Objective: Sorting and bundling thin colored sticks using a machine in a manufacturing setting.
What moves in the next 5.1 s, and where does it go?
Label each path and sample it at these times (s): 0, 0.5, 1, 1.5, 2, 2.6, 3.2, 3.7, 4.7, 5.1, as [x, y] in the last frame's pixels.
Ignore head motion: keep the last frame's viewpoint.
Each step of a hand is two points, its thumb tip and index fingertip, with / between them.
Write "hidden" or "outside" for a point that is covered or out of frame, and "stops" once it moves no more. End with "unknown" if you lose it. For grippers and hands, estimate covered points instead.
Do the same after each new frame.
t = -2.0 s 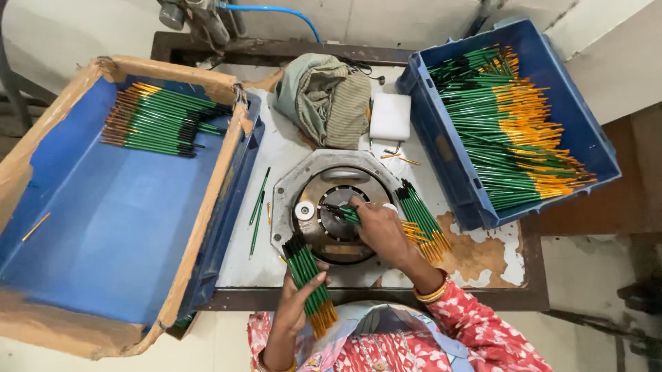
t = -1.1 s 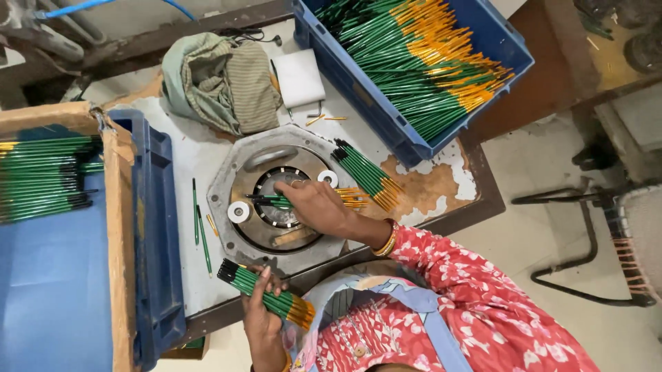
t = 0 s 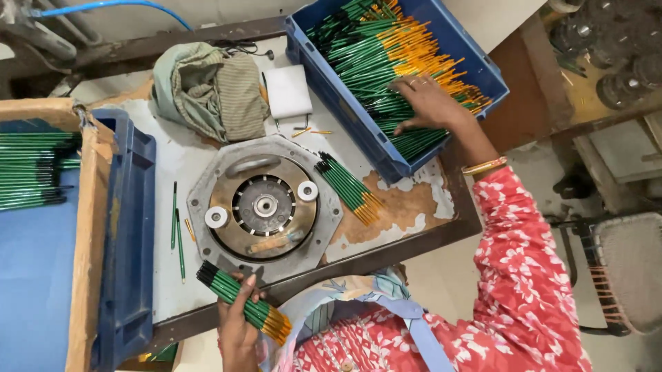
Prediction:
large bundle of green and orange sticks: [244, 302] [246, 303] [218, 330] outside outside outside outside [113, 215] [254, 350] [242, 354]
batch of green and orange sticks: [29, 168] [29, 168] [29, 168] [29, 168] [11, 186] hidden hidden hidden hidden hidden
left hand: [252, 283]/[241, 278] [255, 282]/[243, 277] [245, 324]/[233, 291] outside [39, 183]/[37, 159] [42, 237]/[8, 211] outside [73, 172]/[90, 153] [265, 307]/[258, 278] [257, 311]/[242, 282]
right hand: [396, 133]/[390, 86] [402, 110]/[387, 79] [374, 117]/[374, 83] [405, 137]/[411, 137] [402, 140]/[410, 142] [405, 141]/[409, 142] [397, 136]/[400, 138] [362, 159]/[369, 150] [193, 345]/[183, 339] [191, 341]/[175, 324]

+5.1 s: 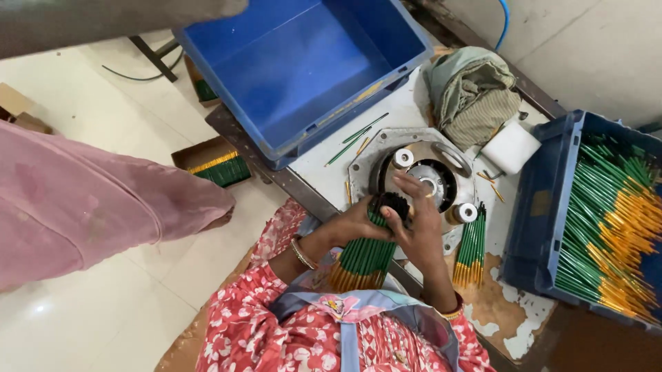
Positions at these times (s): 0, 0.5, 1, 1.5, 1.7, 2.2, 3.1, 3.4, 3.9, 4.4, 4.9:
large bundle of green and orange sticks: [368, 248] [366, 234] [352, 241] [357, 246] [363, 245] [380, 246] [357, 246] [366, 247] [378, 245] [352, 245] [352, 243]
small bunch of green and orange sticks: hidden [485, 218] [452, 202] [451, 202] [450, 202] [438, 245] [452, 211] [456, 241] [428, 250] [452, 219] [453, 210]
left hand: [391, 237]/[399, 210] [386, 230]/[380, 214] [369, 227]/[372, 210] [377, 236]/[377, 223] [386, 241]/[384, 222] [400, 253]/[402, 225] [377, 238]/[376, 214] [385, 245]/[389, 213] [399, 253]/[404, 223] [371, 231]/[370, 219] [373, 233]/[374, 213]
right hand: [384, 205]/[391, 185] [521, 218]/[512, 220] [456, 201]/[460, 201] [451, 202]/[452, 201] [449, 201]/[452, 200] [436, 247]/[441, 243] [445, 212]/[449, 203] [444, 223]/[450, 217] [413, 249]/[422, 240] [450, 214]/[455, 204] [447, 212]/[450, 198]

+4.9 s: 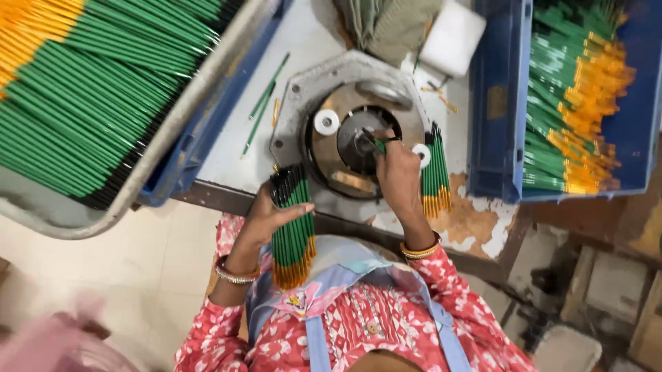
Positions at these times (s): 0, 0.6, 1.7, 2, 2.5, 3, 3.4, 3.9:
large bundle of green and orange sticks: [292, 226] [309, 225] [313, 220] [302, 230] [297, 227] [310, 223] [293, 205] [292, 224]
small bunch of green and orange sticks: [384, 148] [362, 204] [360, 208] [405, 161] [388, 154] [372, 198] [444, 174] [388, 156]
left hand: [309, 208]/[303, 183] [337, 225]/[332, 190] [336, 218]/[336, 182] [324, 205]/[318, 182] [311, 207]/[300, 179] [334, 219]/[335, 180] [315, 190]/[300, 167] [307, 205]/[299, 181]
right hand: [379, 151]/[375, 135] [344, 213]/[352, 198] [356, 218]/[354, 198] [402, 166]/[402, 154] [382, 156]/[384, 139] [345, 201]/[357, 178] [407, 178]/[406, 171] [376, 154]/[374, 141]

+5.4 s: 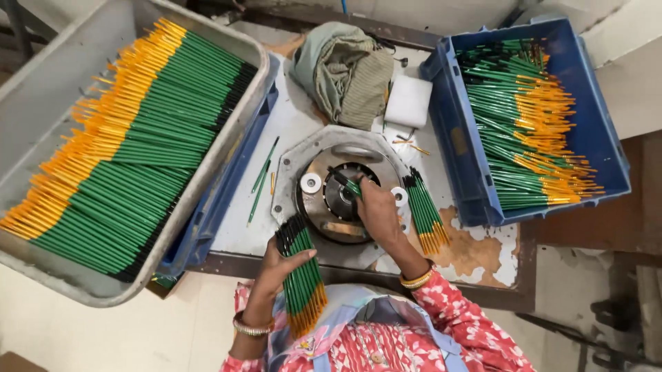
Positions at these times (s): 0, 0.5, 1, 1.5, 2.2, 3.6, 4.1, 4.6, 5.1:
large bundle of green and orange sticks: [301, 275] [302, 267] [301, 276] [301, 271] [306, 267] [304, 266] [300, 274] [305, 270] [309, 260]
small bunch of green and orange sticks: [365, 196] [362, 219] [371, 201] [365, 195] [373, 229] [379, 217] [368, 199] [362, 197] [360, 235]
left hand: [311, 251]/[302, 229] [319, 246]/[309, 219] [308, 248]/[304, 234] [310, 250]/[300, 230] [324, 252]/[315, 221] [321, 253]/[311, 228] [305, 250]/[298, 233] [317, 252]/[306, 231] [324, 260]/[315, 226]
right hand: [358, 196]/[356, 178] [352, 201]/[358, 193] [363, 200]/[360, 179] [357, 194]/[356, 177] [348, 244]/[352, 228] [350, 232]/[354, 217] [358, 200]/[358, 183] [354, 195]/[355, 178] [339, 249]/[339, 235]

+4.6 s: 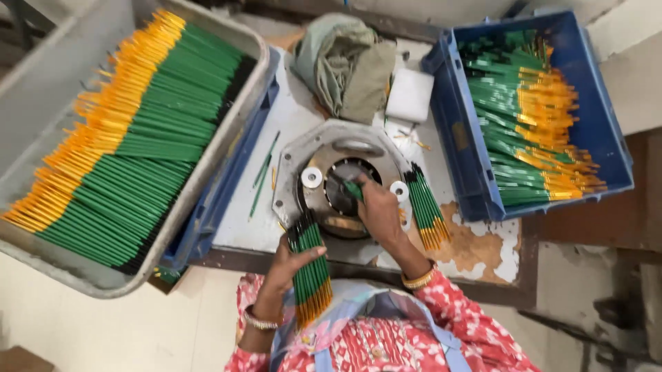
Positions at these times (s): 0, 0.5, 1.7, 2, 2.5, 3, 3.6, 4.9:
small bunch of green and orange sticks: [365, 197] [363, 235] [372, 234] [372, 201] [369, 200] [347, 245] [372, 203] [386, 219]
right hand: [358, 195]/[359, 179] [342, 248]/[342, 234] [346, 240]/[349, 222] [364, 204]/[362, 185] [364, 202]/[362, 186] [349, 238]/[341, 224] [361, 201]/[361, 183] [352, 230]/[355, 212]

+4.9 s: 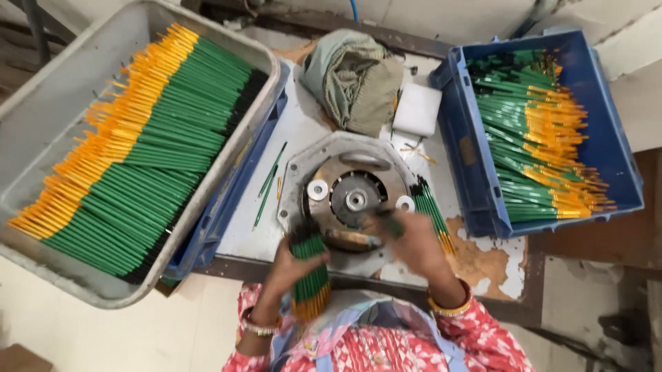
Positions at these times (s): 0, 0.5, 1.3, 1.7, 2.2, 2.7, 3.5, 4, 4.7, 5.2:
large bundle of green and orange sticks: [308, 271] [306, 273] [324, 278] [304, 276] [306, 276] [314, 271] stops
small bunch of green and orange sticks: [395, 225] [377, 207] [366, 257] [382, 213] [381, 211] [383, 197] [381, 207] [365, 215] [383, 210] [377, 207]
left hand: [324, 256]/[318, 232] [315, 253]/[308, 239] [341, 272]/[342, 244] [311, 245]/[310, 241] [314, 260]/[308, 243] [328, 265]/[317, 236] [319, 253]/[314, 239] [330, 252]/[323, 239] [317, 246]/[316, 237] [323, 255]/[317, 243]
right hand: [360, 235]/[363, 218] [367, 212]/[365, 193] [345, 264]/[352, 251] [372, 216]/[375, 194] [369, 217]/[368, 193] [368, 199]/[384, 174] [369, 210]/[370, 190] [365, 213]/[365, 183] [372, 210]/[372, 183] [368, 208]/[371, 185]

